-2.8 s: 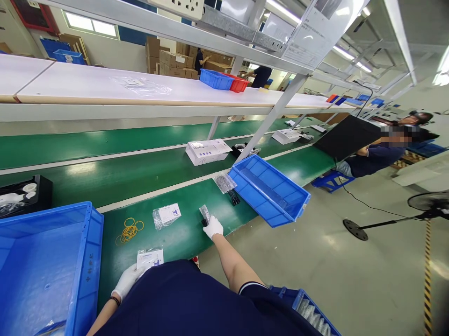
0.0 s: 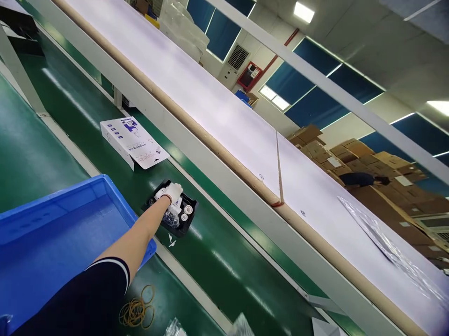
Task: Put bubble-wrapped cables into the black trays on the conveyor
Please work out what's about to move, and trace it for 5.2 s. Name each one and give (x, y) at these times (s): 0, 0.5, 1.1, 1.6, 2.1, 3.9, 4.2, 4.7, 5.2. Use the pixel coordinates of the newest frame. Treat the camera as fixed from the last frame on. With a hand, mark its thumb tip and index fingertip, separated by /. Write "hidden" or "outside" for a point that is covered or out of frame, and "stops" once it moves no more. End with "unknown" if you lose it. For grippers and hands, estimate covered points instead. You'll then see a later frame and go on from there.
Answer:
bubble-wrapped black cable: hidden (215, 228) (190, 207) (201, 214) (212, 222) stops
manual in clear plastic bag: (170, 209) (180, 220) (183, 235) (190, 242) (206, 237) stops
left hand: (188, 190)/(185, 190) (195, 209)/(187, 204) (195, 221)/(191, 217) (198, 229)/(199, 224) (195, 250)/(199, 237) outside outside outside outside

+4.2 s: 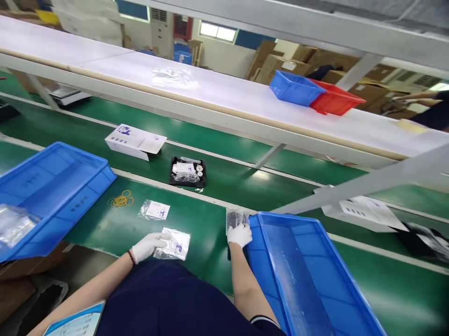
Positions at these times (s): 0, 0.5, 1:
bubble-wrapped black cable: (235, 223) (168, 222) (135, 235)
manual in clear plastic bag: (173, 244) (164, 232) (142, 237)
left hand: (166, 244)/(171, 238) (164, 221)/(168, 221) (146, 235)/(149, 230)
right hand: (231, 225)/(238, 221) (175, 223)/(179, 209) (148, 233)/(156, 234)

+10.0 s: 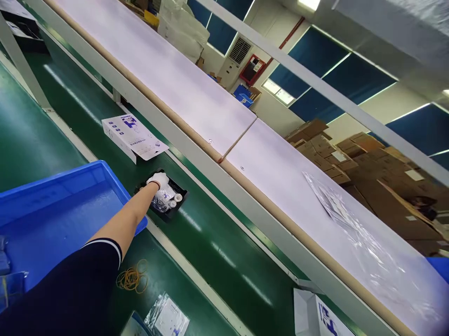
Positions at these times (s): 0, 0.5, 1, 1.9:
bubble-wrapped black cable: hidden hidden (183, 194) (192, 207)
manual in clear plastic bag: (169, 191) (174, 202) (176, 216) (189, 225)

